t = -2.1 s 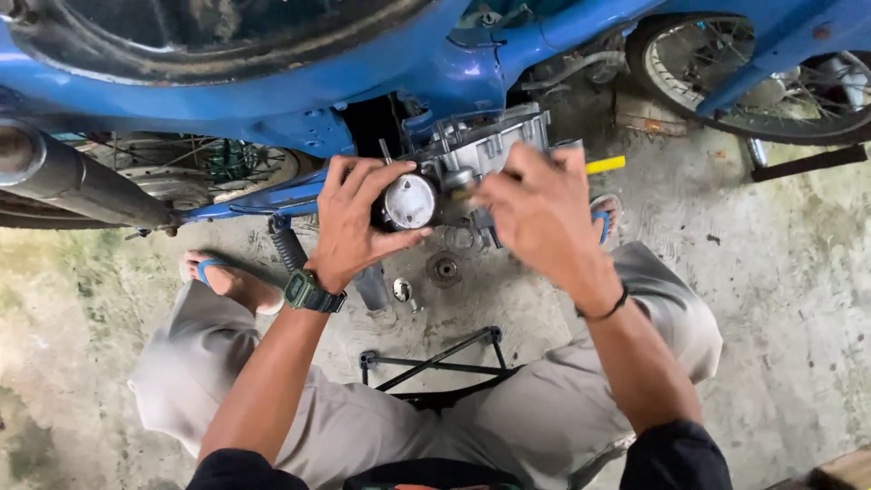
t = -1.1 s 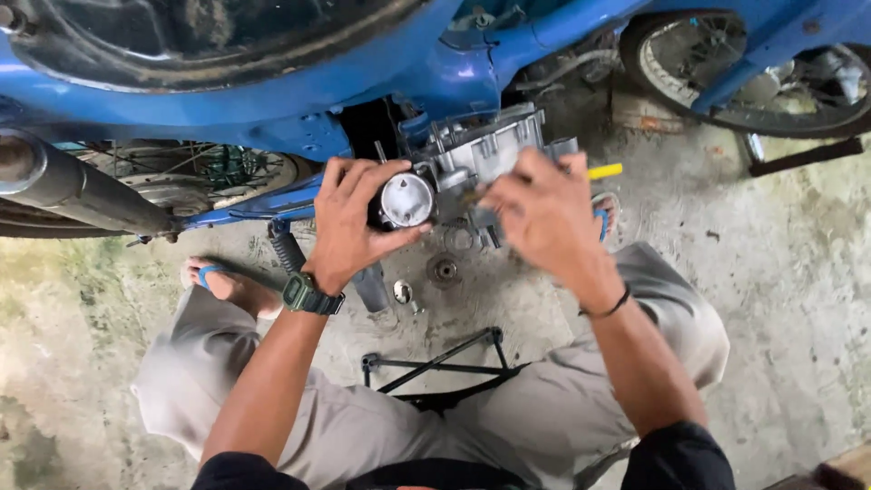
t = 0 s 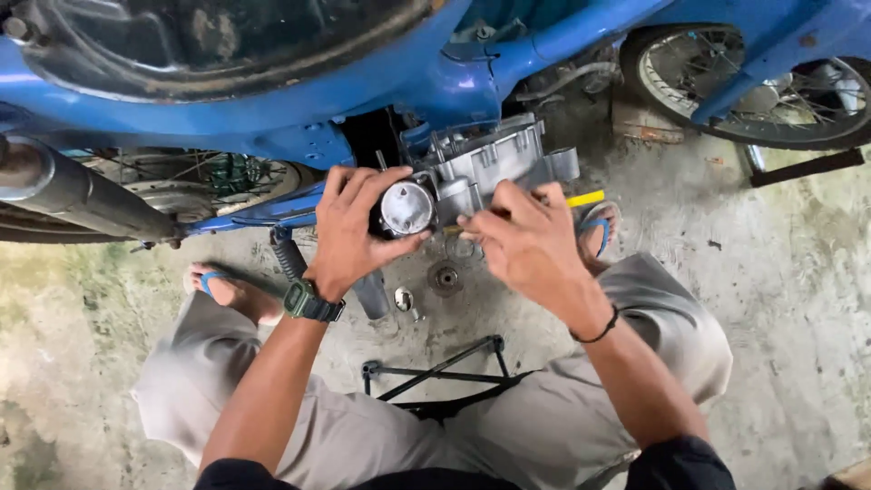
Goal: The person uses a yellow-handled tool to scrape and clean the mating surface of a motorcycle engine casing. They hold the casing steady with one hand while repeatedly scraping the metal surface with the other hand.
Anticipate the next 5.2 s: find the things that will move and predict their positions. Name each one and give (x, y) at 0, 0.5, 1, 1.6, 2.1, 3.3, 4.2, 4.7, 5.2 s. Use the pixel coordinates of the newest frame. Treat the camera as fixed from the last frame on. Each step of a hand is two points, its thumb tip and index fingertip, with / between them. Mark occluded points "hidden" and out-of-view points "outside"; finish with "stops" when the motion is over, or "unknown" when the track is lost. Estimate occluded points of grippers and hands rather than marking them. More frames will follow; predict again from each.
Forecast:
yellow-handled wire brush: (524, 214) (523, 209) (534, 199) (525, 214) (539, 231) (508, 233) (513, 246) (510, 262) (509, 249)
left hand: (429, 232)/(408, 172) (428, 234)/(408, 169) (328, 157)/(338, 145) (353, 180)/(361, 143) (365, 219)/(351, 175) (447, 233)/(424, 165) (449, 232)/(423, 166) (443, 235)/(424, 163) (441, 232)/(423, 163)
right hand: (478, 226)/(481, 235) (470, 222)/(479, 229) (478, 210)/(491, 215) (471, 223)/(482, 225) (481, 213)/(493, 220) (476, 194)/(478, 198) (483, 208)/(485, 213) (476, 230)/(479, 232) (475, 216)/(480, 222)

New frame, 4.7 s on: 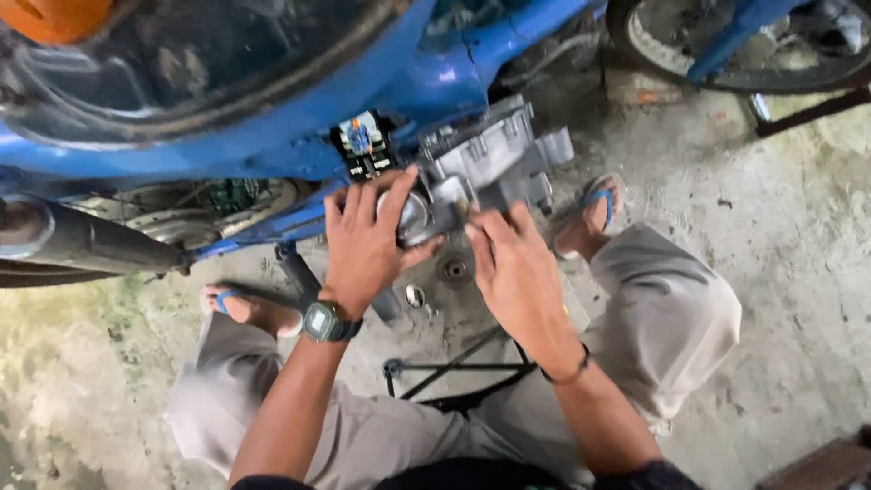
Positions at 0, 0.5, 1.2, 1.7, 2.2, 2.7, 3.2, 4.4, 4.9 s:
yellow-handled wire brush: (512, 256) (509, 244) (512, 252) (512, 245) (503, 247) (505, 248) (499, 267) (519, 250) (509, 219)
right hand: (474, 228)/(477, 229) (471, 215)/(477, 219) (468, 226)/(470, 228) (465, 224)/(472, 223) (453, 219)/(460, 217) (458, 216)/(464, 218) (449, 243)/(455, 242) (477, 220)/(481, 219) (466, 186)/(471, 189)

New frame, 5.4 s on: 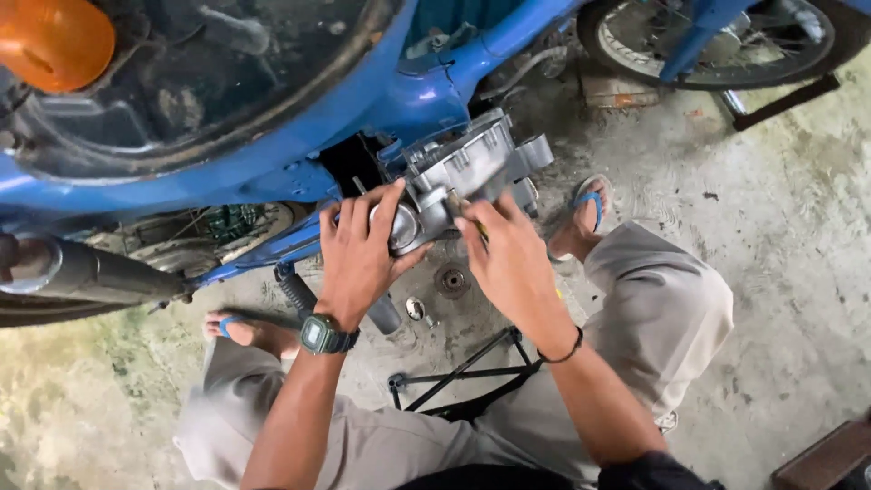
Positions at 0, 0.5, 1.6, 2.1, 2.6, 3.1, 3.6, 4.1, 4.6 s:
yellow-handled wire brush: (504, 246) (494, 220) (496, 224) (505, 206) (495, 189) (503, 161) (486, 173) stops
right hand: (462, 220)/(469, 224) (449, 193)/(456, 195) (448, 192)/(457, 194) (455, 201)/(460, 199) (444, 200)/(452, 200) (462, 182)/(473, 182) (442, 203)/(453, 204) (437, 211)/(455, 210) (437, 218)/(452, 216)

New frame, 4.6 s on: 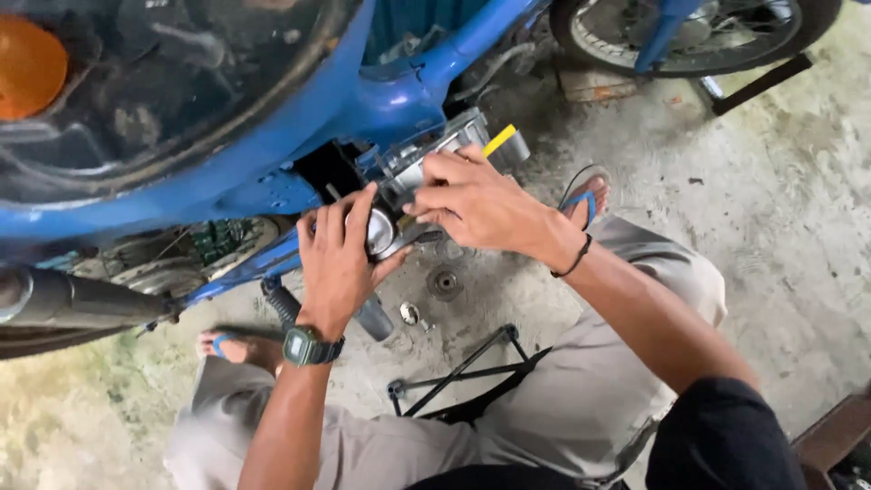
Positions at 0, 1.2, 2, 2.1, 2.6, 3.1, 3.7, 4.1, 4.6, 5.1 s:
yellow-handled wire brush: (457, 176) (462, 164) (462, 172) (466, 162) (475, 153) (469, 161) (461, 165) (470, 155) stops
left hand: (411, 246)/(372, 184) (411, 246)/(371, 184) (317, 232)/(322, 184) (313, 233)/(320, 180) (318, 228)/(318, 181) (396, 267)/(343, 214) (397, 263)/(350, 207) (391, 259)/(351, 205) stops
right hand: (411, 219)/(427, 216) (414, 214)/(431, 190) (420, 216)/(442, 191) (425, 205)/(449, 182) (430, 193)/(457, 173) (423, 201)/(453, 177) (412, 218)/(443, 194) (421, 195)/(450, 173) stops

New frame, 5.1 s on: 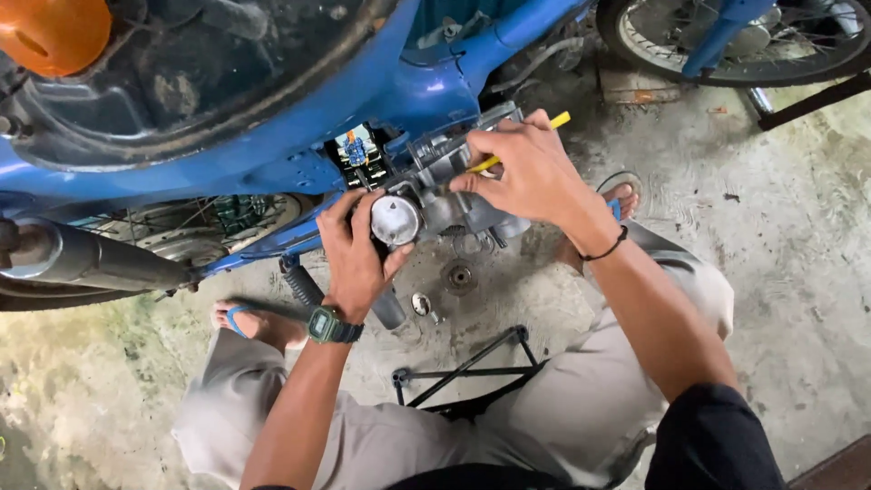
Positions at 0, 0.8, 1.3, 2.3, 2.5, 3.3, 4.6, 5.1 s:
yellow-handled wire brush: (506, 154) (502, 159) (497, 166) (493, 173) (493, 173) (503, 165) (499, 164) (494, 170)
right hand: (447, 190)/(483, 173) (443, 207)/(477, 182) (441, 223)/(472, 191) (436, 222)/(469, 203) (436, 225)/(469, 201) (453, 205)/(483, 187) (443, 215)/(475, 191) (443, 216)/(475, 194)

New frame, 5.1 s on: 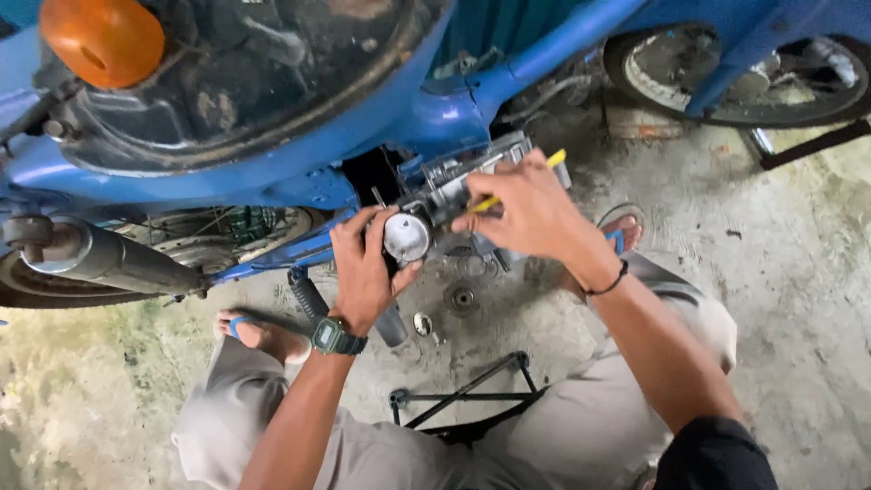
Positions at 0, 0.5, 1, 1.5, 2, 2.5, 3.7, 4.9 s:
yellow-handled wire brush: (504, 195) (502, 201) (507, 198) (514, 187) (520, 188) (520, 203) (517, 210) (520, 195)
left hand: (422, 264)/(394, 211) (422, 264)/(394, 212) (423, 265)/(394, 211) (421, 266)/(393, 210) (420, 266)/(396, 208) (429, 273)/(400, 209) (436, 264)/(401, 208) (442, 266)/(414, 203)
right hand: (453, 237)/(484, 217) (454, 237)/(483, 219) (453, 240)/(482, 219) (463, 224)/(490, 200) (461, 220)/(492, 204) (466, 240)/(489, 220) (449, 252)/(490, 229) (469, 233)/(501, 207)

